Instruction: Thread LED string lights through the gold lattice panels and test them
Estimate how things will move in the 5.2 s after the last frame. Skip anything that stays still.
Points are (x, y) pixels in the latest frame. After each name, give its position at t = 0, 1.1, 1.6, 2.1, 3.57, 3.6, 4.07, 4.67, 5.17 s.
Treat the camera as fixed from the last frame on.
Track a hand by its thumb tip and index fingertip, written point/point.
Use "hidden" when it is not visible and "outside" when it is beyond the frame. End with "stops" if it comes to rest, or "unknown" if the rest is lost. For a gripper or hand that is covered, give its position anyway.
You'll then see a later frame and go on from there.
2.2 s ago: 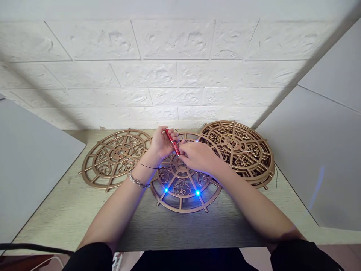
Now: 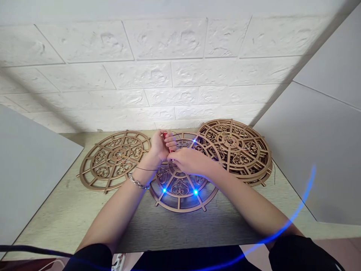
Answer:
red cylindrical battery: (168, 143) (167, 144) (168, 143) (166, 145) (152, 137) stops
thin LED string light wire: (169, 160) (169, 161) (169, 161) (168, 161) (164, 163) (164, 163) (159, 164) (155, 172) (156, 172)
left hand: (168, 132)/(164, 137) (168, 133)/(163, 137) (171, 131)/(166, 137) (169, 135)/(164, 139) (145, 118)/(142, 116) (145, 118)/(142, 116) (144, 119)/(144, 112) stops

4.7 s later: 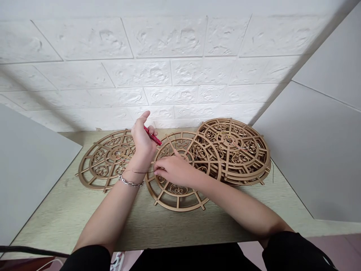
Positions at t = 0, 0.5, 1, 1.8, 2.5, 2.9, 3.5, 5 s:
red cylindrical battery: (153, 137) (153, 136) (155, 142) (165, 145) (169, 146) (158, 133) (163, 137) (161, 138)
thin LED string light wire: (155, 171) (155, 171) (169, 141) (177, 137) (179, 139) (177, 138) (176, 140) (176, 142)
left hand: (146, 118)/(146, 114) (145, 118)/(146, 113) (165, 123)/(166, 126) (168, 118)/(173, 140) (174, 125)/(174, 143) (176, 136)/(175, 136) (174, 141)/(174, 142) (169, 143)/(170, 145)
right hand: (155, 172)/(157, 176) (157, 171)/(156, 176) (167, 142)/(162, 144) (174, 136)/(173, 139) (177, 139)/(180, 141) (177, 140)/(179, 142) (176, 140)/(176, 143) (176, 143)/(176, 146)

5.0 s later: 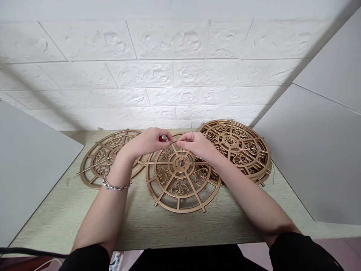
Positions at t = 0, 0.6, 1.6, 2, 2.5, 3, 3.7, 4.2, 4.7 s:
red cylindrical battery: (163, 139) (165, 139) (166, 140) (166, 140) (165, 140) (165, 139) (165, 137) (170, 149) (169, 149)
right hand: (177, 143)/(177, 147) (177, 144)/(176, 147) (179, 146)/(176, 148) (180, 148)/(177, 149) (179, 147)/(176, 148) (179, 146)/(177, 147) (180, 140)/(180, 141) stops

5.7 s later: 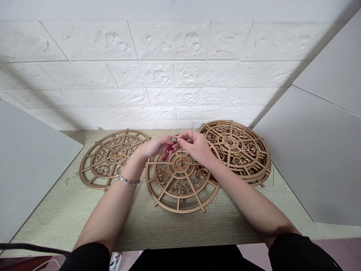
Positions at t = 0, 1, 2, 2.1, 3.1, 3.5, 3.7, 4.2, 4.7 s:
thin LED string light wire: (179, 140) (178, 140) (168, 161) (169, 161) (169, 161) (170, 161) (171, 161) (171, 161) (174, 167)
left hand: (175, 145)/(174, 147) (179, 140)/(173, 148) (166, 128)/(162, 133) (167, 128)/(162, 133) (168, 129)/(163, 133) (169, 129)/(164, 134) (170, 130)/(165, 134) (171, 130)/(166, 135) (167, 137)/(163, 142)
right hand: (177, 140)/(177, 140) (177, 141)/(176, 140) (165, 166)/(178, 165) (165, 166)/(178, 165) (168, 161)/(178, 163) (170, 160)/(176, 161) (171, 160)/(176, 160) (172, 160)/(178, 161) (175, 166)/(181, 166)

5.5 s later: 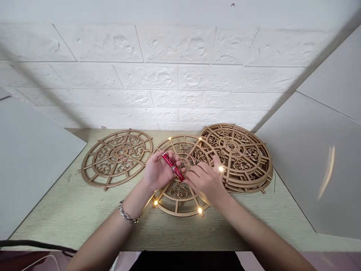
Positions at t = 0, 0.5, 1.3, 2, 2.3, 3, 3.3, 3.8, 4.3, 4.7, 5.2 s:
red cylindrical battery: (173, 167) (168, 166) (159, 161) (156, 171) (154, 172) (161, 171) (162, 171) (161, 169) (159, 167) (160, 166) (162, 169)
thin LED string light wire: (183, 180) (179, 178) (169, 171) (179, 161) (182, 162) (180, 156) (179, 157) (176, 156) (176, 155) (177, 156) (178, 159)
left hand: (167, 152)/(169, 157) (162, 150)/(160, 157) (152, 147)/(150, 153) (171, 157)/(175, 159) (161, 157)/(172, 148) (176, 160)/(181, 155) (179, 159)/(180, 157) (179, 156)/(176, 157) (173, 154)/(170, 157) (173, 157)/(172, 159) (178, 163)/(176, 163)
right hand: (185, 177)/(189, 177) (180, 175)/(185, 176) (170, 169)/(176, 173) (198, 145)/(196, 146) (189, 163)/(189, 166) (186, 161)/(185, 165) (184, 162)/(182, 165) (180, 165)/(176, 166) (183, 155)/(182, 142) (183, 155)/(179, 152) (179, 158)/(179, 160)

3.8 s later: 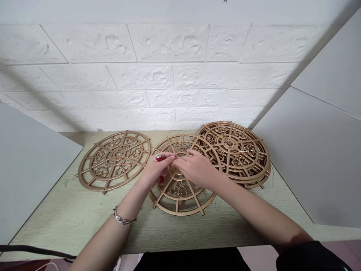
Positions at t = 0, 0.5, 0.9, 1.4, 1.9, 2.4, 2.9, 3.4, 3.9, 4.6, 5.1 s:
thin LED string light wire: (175, 156) (175, 155) (176, 156) (177, 159) (171, 160) (174, 157) (174, 158) (174, 158) (174, 157) (167, 180) (168, 178)
left hand: (178, 156)/(175, 157) (172, 154)/(169, 157) (172, 157)/(171, 159) (177, 163)/(175, 163) (171, 152)/(167, 154) (172, 152)/(172, 166) (169, 150)/(171, 168) (173, 154)/(170, 169) (169, 154)/(166, 163) (160, 153)/(156, 155) (159, 153)/(156, 155)
right hand: (179, 165)/(176, 166) (182, 154)/(180, 141) (181, 155)/(178, 152) (178, 158)/(178, 159) (172, 166)/(173, 168) (175, 159)/(175, 162) (175, 159)/(175, 163) (175, 160)/(176, 164) (181, 155)/(177, 150) (167, 182)/(172, 184) (168, 179)/(176, 179)

